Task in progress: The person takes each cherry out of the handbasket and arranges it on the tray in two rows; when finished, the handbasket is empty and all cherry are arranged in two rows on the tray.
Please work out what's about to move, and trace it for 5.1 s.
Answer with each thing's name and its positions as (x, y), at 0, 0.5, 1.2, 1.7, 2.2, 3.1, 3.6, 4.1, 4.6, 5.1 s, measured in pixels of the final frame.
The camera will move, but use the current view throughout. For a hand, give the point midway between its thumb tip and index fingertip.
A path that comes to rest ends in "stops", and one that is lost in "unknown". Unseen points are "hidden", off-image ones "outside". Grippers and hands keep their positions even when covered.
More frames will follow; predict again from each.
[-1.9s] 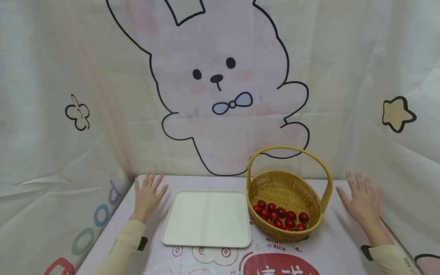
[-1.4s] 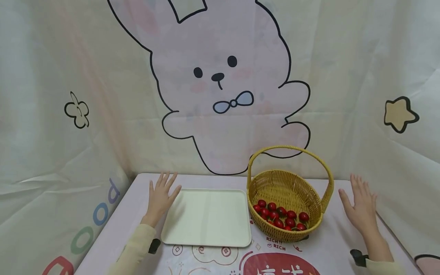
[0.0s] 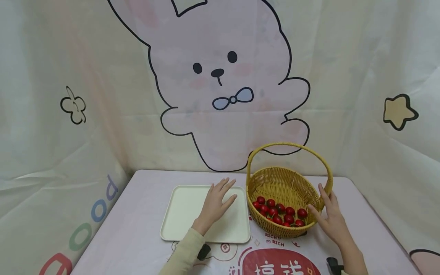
red cherry: (302, 213) (302, 213) (302, 213) (302, 213) (302, 213) (302, 213) (302, 212) (301, 210) (299, 203) (294, 199)
left hand: (239, 189) (259, 190) (286, 198) (299, 203) (304, 208) (306, 212) (308, 213) (308, 212) (307, 205) (301, 200)

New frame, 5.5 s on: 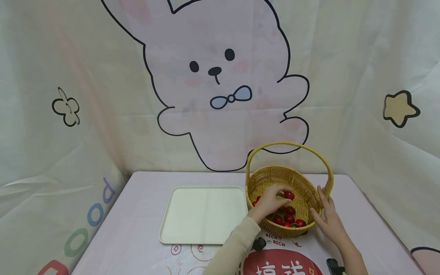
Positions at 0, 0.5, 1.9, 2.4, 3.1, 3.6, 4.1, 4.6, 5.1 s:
red cherry: (289, 196) (283, 196) (254, 197) (240, 193) (226, 192) (212, 190) (197, 193) (182, 192) (179, 196)
left hand: (296, 197) (290, 197) (260, 200) (246, 195) (230, 193) (215, 192) (201, 194) (186, 193) (182, 197)

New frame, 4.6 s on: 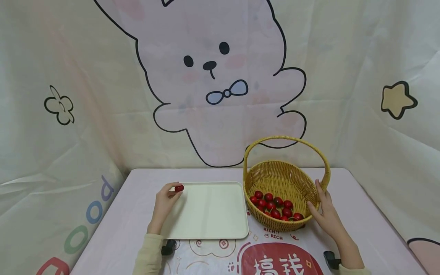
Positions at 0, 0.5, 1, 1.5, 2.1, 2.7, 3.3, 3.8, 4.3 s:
red cherry: (179, 189) (176, 193) (174, 196) stops
left hand: (183, 189) (180, 194) (178, 197) (179, 197) (179, 195) (188, 192) (211, 196) (238, 200) (267, 203)

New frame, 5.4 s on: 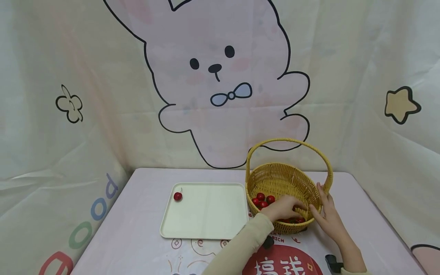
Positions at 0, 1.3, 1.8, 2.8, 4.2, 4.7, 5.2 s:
red cherry: (300, 220) (301, 218) (302, 215) (299, 206) (274, 207) (261, 204) (249, 202)
left hand: (310, 216) (310, 221) (313, 219) (309, 209) (282, 208) (267, 206) (254, 206)

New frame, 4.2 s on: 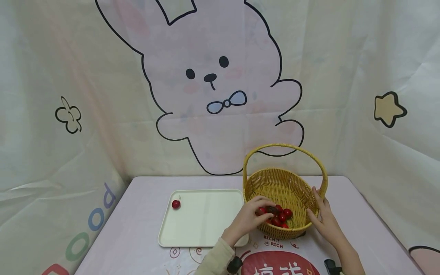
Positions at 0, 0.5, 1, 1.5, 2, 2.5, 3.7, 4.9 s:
red cherry: (271, 211) (258, 208) (246, 207) (235, 207) (217, 208) (197, 216) (171, 223) (169, 223)
left hand: (279, 212) (263, 210) (251, 211) (240, 210) (221, 212) (201, 218) (176, 225) (182, 220)

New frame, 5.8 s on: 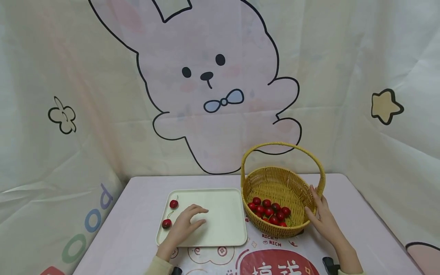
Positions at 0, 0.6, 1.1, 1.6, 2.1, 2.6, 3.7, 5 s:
left hand: (209, 218) (235, 210) (252, 201) (261, 197) (265, 197) (264, 200) (262, 202) (265, 197)

